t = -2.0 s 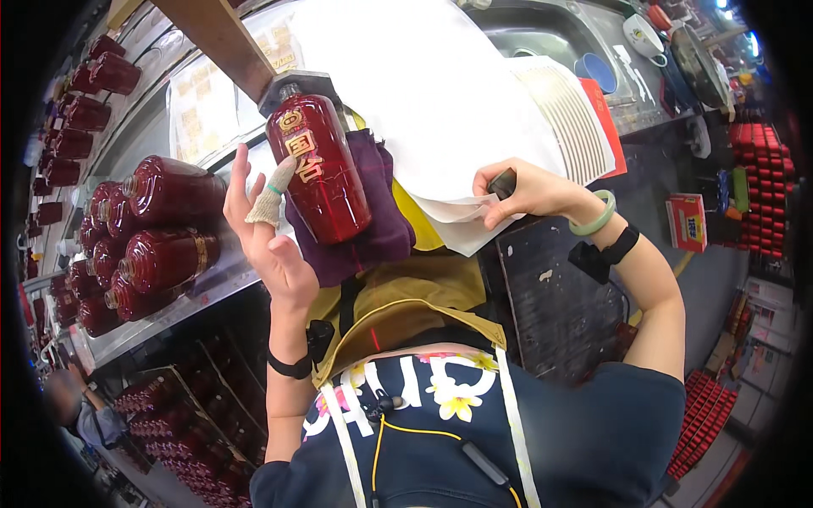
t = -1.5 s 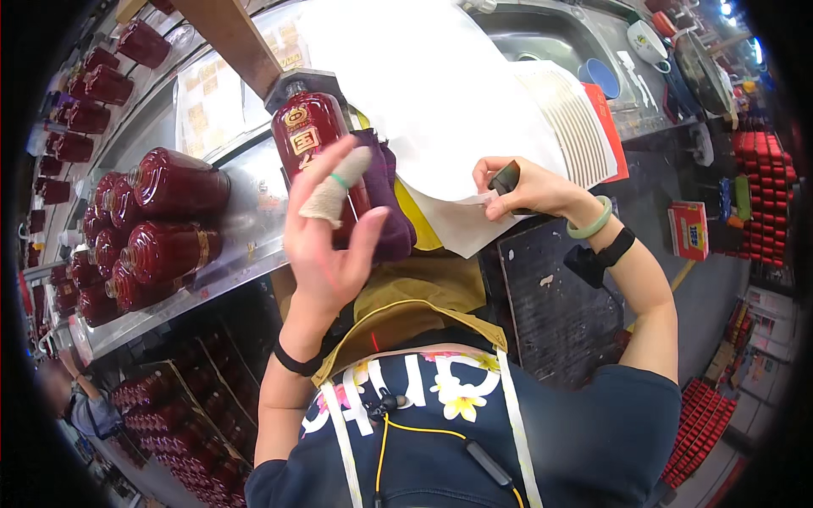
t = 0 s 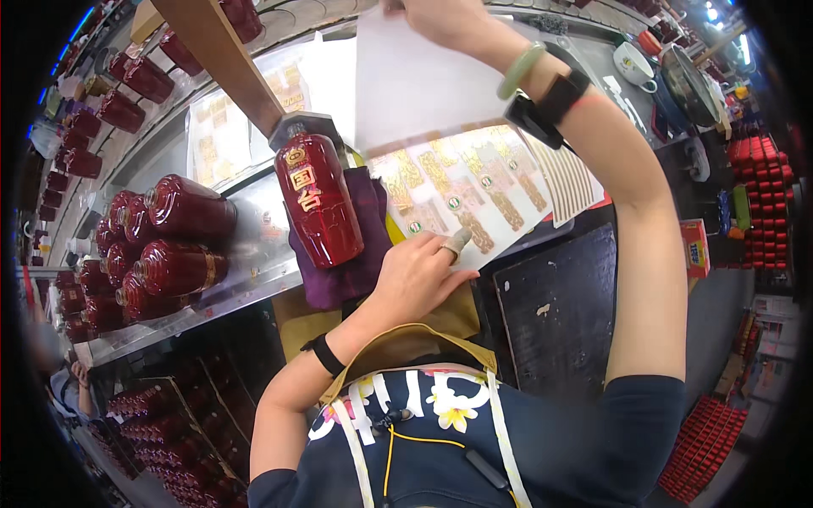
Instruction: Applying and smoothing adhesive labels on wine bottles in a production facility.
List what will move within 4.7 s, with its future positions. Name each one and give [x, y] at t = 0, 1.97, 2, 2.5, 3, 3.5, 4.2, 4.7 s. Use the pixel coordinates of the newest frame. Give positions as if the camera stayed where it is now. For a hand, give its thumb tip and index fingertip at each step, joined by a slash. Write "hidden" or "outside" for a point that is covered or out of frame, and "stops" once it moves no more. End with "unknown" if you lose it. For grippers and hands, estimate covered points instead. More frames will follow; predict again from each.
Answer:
red glass bottle with gold characters: [318, 198] [318, 198] [318, 198] [318, 198] [318, 198] [315, 198] [314, 195] [298, 186]
dark green scraper card: hidden hidden hidden [539, 82] [497, 100] [368, 178] [373, 143] hidden
left hand: [472, 275]/[464, 238] [310, 233]/[307, 197] [308, 232]/[304, 196] [245, 219]/[238, 190] [281, 212]/[270, 185] [308, 197]/[282, 167] [326, 204]/[307, 161] [227, 197]/[269, 155]
right hand: [389, 25]/[392, 14] [577, 218]/[575, 215] [578, 218]/[576, 214] [525, 63]/[520, 55] [466, 94]/[455, 97] [326, 198]/[348, 181] [370, 131]/[369, 106] [325, 247]/[295, 243]

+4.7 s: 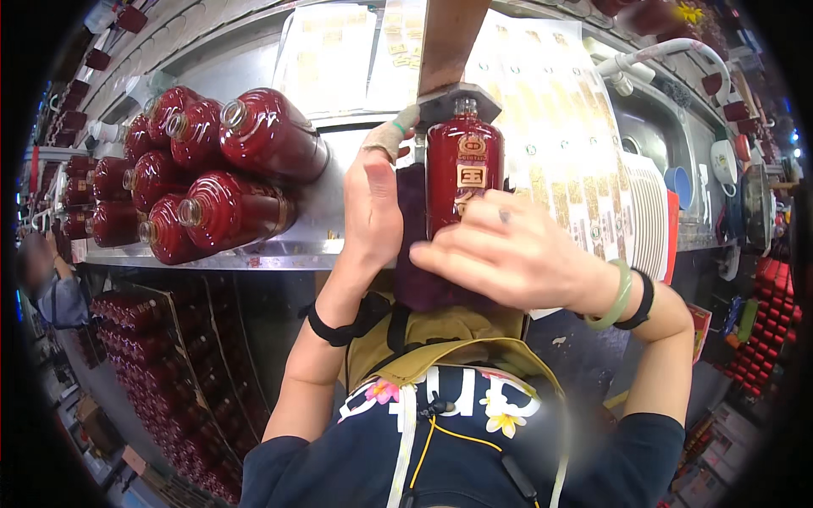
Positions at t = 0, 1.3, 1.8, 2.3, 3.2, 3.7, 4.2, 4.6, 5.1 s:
red glass bottle with gold characters: [462, 178] [457, 195] stops
dark green scraper card: hidden hidden [555, 231] [545, 229] [535, 229] stops
gold band label with green emblem: hidden [615, 119] [475, 207] [462, 223] stops
left hand: [372, 156]/[416, 112] [442, 180]/[374, 120] [466, 216]/[445, 154] [415, 224]/[407, 214] [424, 218]/[414, 204] stops
right hand: [466, 258]/[437, 244] [619, 100]/[621, 102] [516, 240]/[517, 216] [505, 228]/[517, 227] [500, 221]/[499, 226] stops

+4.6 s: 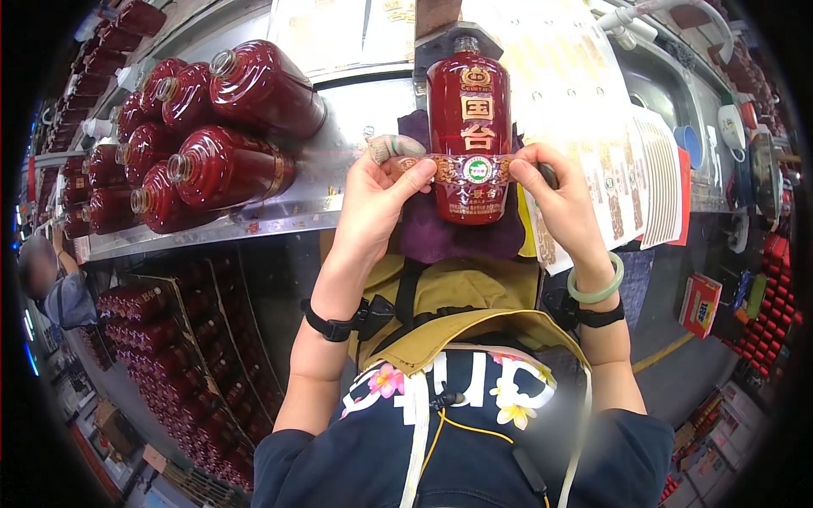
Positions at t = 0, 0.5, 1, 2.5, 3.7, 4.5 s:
dark green scraper card: [547, 174] [547, 174] [547, 175] [534, 171] [525, 194] [537, 165]
left hand: [429, 165]/[422, 149] [429, 165]/[420, 146] [480, 175]/[424, 112] [461, 183]/[424, 107] [463, 237]/[440, 158] [467, 208]/[438, 140]
right hand: [511, 166]/[510, 171] [510, 165]/[511, 171] [509, 166]/[510, 170] [488, 188]/[502, 129] [476, 223]/[522, 126] [489, 169]/[509, 120]

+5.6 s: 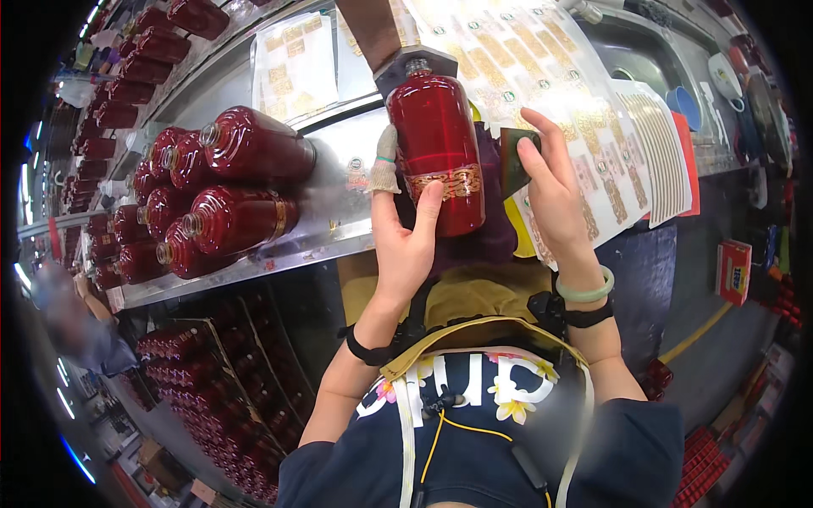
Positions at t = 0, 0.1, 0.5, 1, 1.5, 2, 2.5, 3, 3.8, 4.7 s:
dark green scraper card: [516, 160] [497, 168] [509, 170] [517, 153] [479, 170] [479, 164] [474, 189] [456, 232] [511, 184] [479, 203]
left hand: [439, 183]/[399, 132] [439, 183]/[394, 134] [456, 216]/[417, 161] [478, 223]/[471, 162] [443, 223]/[407, 174] [433, 217]/[397, 164] [451, 216]/[402, 156] [448, 226]/[411, 166] [449, 209]/[387, 151] [436, 178]/[395, 136]
right hand: [516, 142]/[521, 115] [506, 154]/[507, 127] [519, 149]/[519, 134] [524, 142]/[526, 117] [496, 212]/[475, 197] [487, 224]/[465, 209] [492, 222]/[473, 215] [492, 231]/[473, 228] [518, 190]/[516, 179] [497, 217]/[490, 208]

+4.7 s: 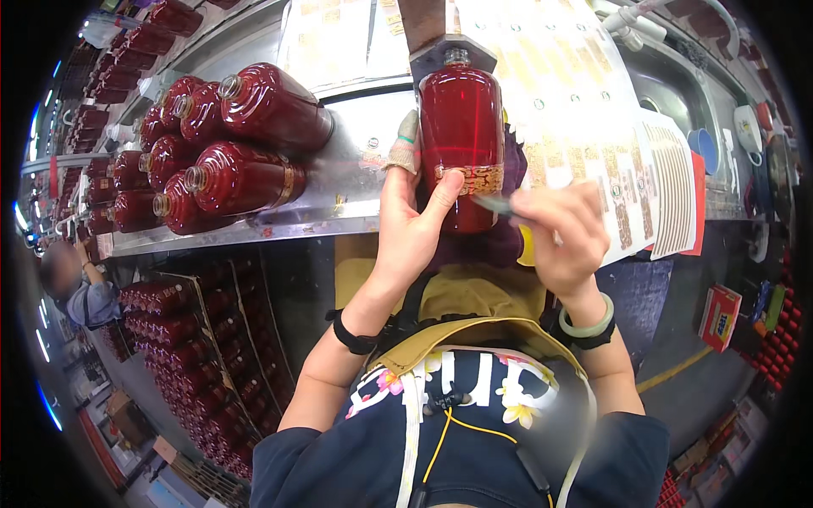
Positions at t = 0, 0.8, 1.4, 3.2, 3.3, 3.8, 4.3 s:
dark green scraper card: [497, 204] [513, 171] [536, 175] [484, 119] [461, 149] [534, 111] [478, 70]
left hand: [457, 172]/[422, 122] [454, 219]/[434, 160] [457, 221]/[455, 165] [460, 221]/[415, 156] [466, 219]/[413, 153] [461, 220]/[489, 182] [454, 219]/[416, 154]
right hand: [511, 222]/[507, 212] [517, 211]/[506, 199] [542, 188]/[544, 169] [504, 128]/[502, 112] [492, 177]/[482, 166] [536, 121]/[543, 104] [482, 72]/[488, 52]

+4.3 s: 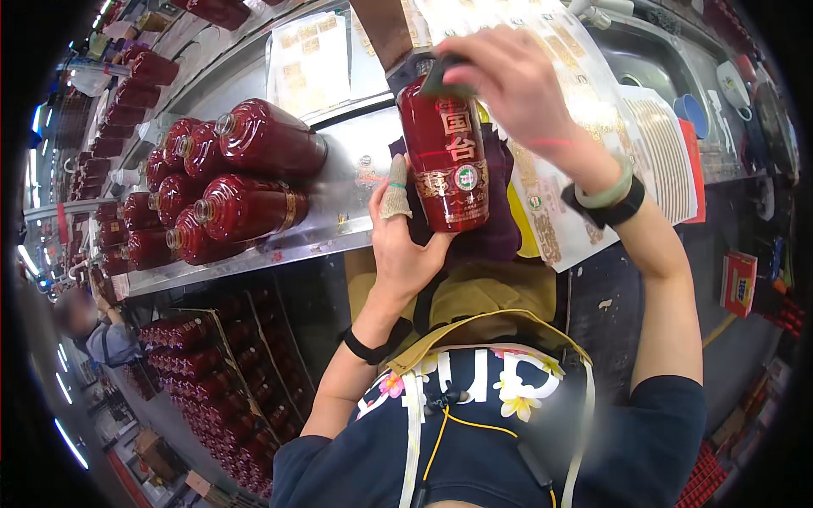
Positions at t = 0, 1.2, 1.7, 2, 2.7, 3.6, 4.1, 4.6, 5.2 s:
dark green scraper card: [447, 76] [462, 245] [473, 228] [469, 219] hidden [461, 238] [505, 171] [458, 259] [557, 125]
gold band label with green emblem: [453, 179] [459, 180] [455, 179] [453, 180] [454, 181] [444, 183] [463, 178] [468, 180] [475, 180]
left hand: [451, 222]/[406, 165] [453, 216]/[415, 160] [452, 219]/[411, 163] [463, 217]/[408, 152] [464, 218]/[408, 153] [449, 217]/[419, 158] [456, 221]/[408, 149] [461, 224]/[408, 160] [366, 115]/[353, 95]
right hand: [452, 78]/[454, 57] [485, 268]/[460, 256] [494, 244]/[472, 236] [493, 243]/[474, 237] [472, 226]/[457, 222] [487, 231]/[470, 230] [516, 185]/[507, 175] [486, 234]/[471, 224] [571, 127]/[557, 103]

